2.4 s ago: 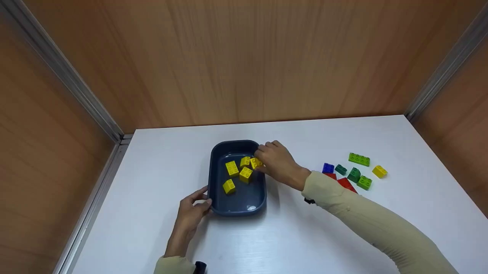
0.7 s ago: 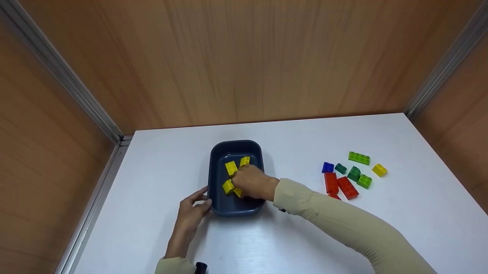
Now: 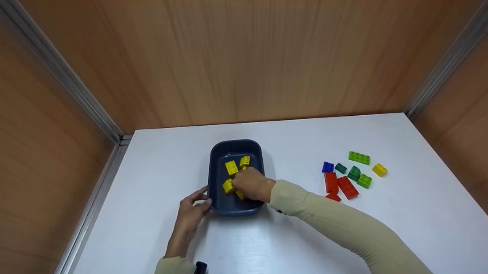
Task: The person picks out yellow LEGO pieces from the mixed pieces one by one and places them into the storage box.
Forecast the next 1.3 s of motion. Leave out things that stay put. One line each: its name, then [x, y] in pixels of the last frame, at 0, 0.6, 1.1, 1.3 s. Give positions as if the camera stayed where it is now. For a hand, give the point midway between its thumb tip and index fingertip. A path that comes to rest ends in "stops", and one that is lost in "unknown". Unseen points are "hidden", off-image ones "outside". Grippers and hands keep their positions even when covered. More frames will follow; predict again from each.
right hand: [237, 190] [237, 182] [256, 169] [268, 165]

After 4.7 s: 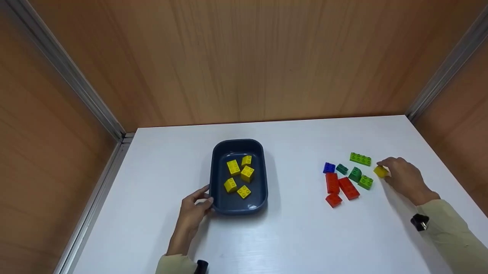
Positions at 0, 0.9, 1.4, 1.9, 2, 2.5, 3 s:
yellow square LEGO brick: [381, 172] [381, 171] [377, 165] [364, 159] [361, 158] [347, 154] [331, 152]
right hand: [379, 172] [379, 171] [374, 165] [362, 159] [359, 158] [343, 153] [327, 153]

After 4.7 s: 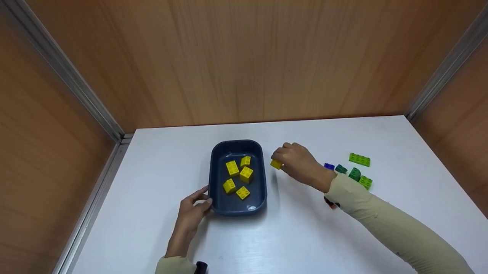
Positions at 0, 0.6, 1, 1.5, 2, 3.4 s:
yellow square LEGO brick: [276, 164] [259, 171] [246, 177] [238, 182] [232, 189] hidden
right hand: [271, 163] [253, 170] [241, 176] [233, 180] [227, 187] [223, 199]

